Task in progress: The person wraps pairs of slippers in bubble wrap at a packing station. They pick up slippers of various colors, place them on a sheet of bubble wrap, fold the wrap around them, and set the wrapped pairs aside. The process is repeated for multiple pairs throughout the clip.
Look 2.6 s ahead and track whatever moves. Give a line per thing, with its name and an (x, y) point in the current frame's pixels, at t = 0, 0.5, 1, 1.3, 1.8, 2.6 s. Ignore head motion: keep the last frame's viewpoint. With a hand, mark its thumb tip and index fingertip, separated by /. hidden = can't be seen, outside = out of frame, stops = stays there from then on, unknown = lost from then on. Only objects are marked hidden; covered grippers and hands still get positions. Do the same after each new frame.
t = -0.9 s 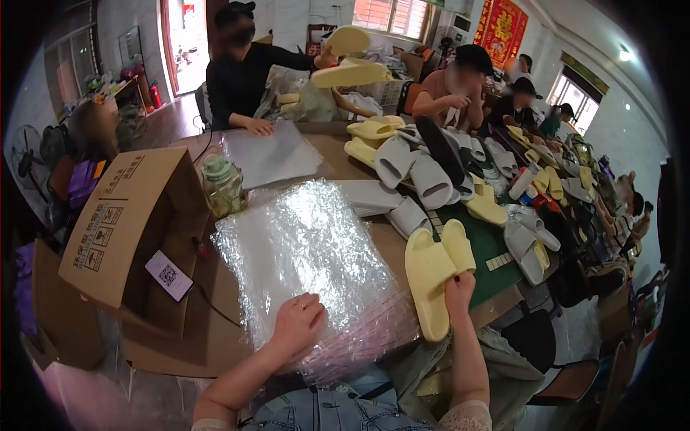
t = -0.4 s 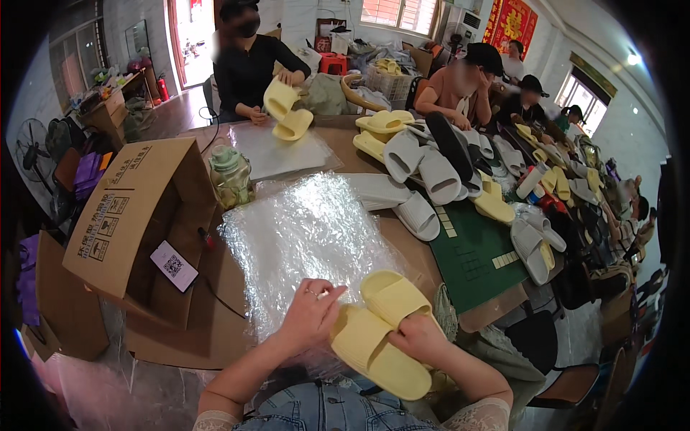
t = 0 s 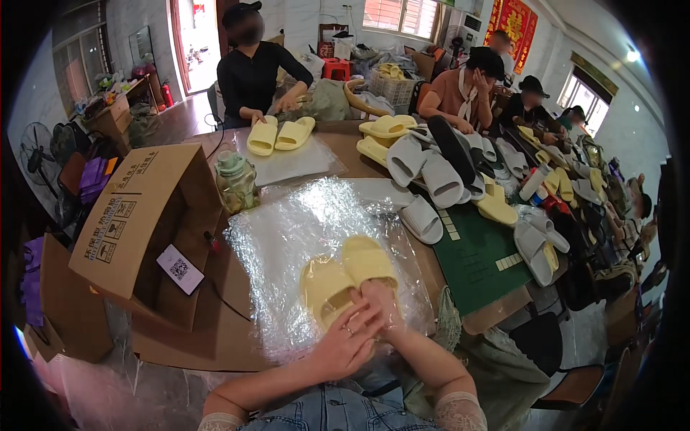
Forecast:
pair of yellow slippers: (349, 282) (345, 277) (344, 276) (345, 279) (484, 357) hidden
clear plastic bag: (340, 278) (335, 278) (336, 278) (341, 282) (490, 354) hidden
left hand: (369, 341)/(382, 320) (333, 314)/(329, 283) (316, 297)/(303, 268) (313, 298)/(294, 267) (315, 303)/(305, 281) (314, 303)/(306, 283)
right hand: (350, 293)/(360, 295) (364, 348)/(361, 325) (343, 278)/(363, 274) (347, 277)/(358, 282) (488, 358)/(486, 363) (471, 298)/(474, 292)

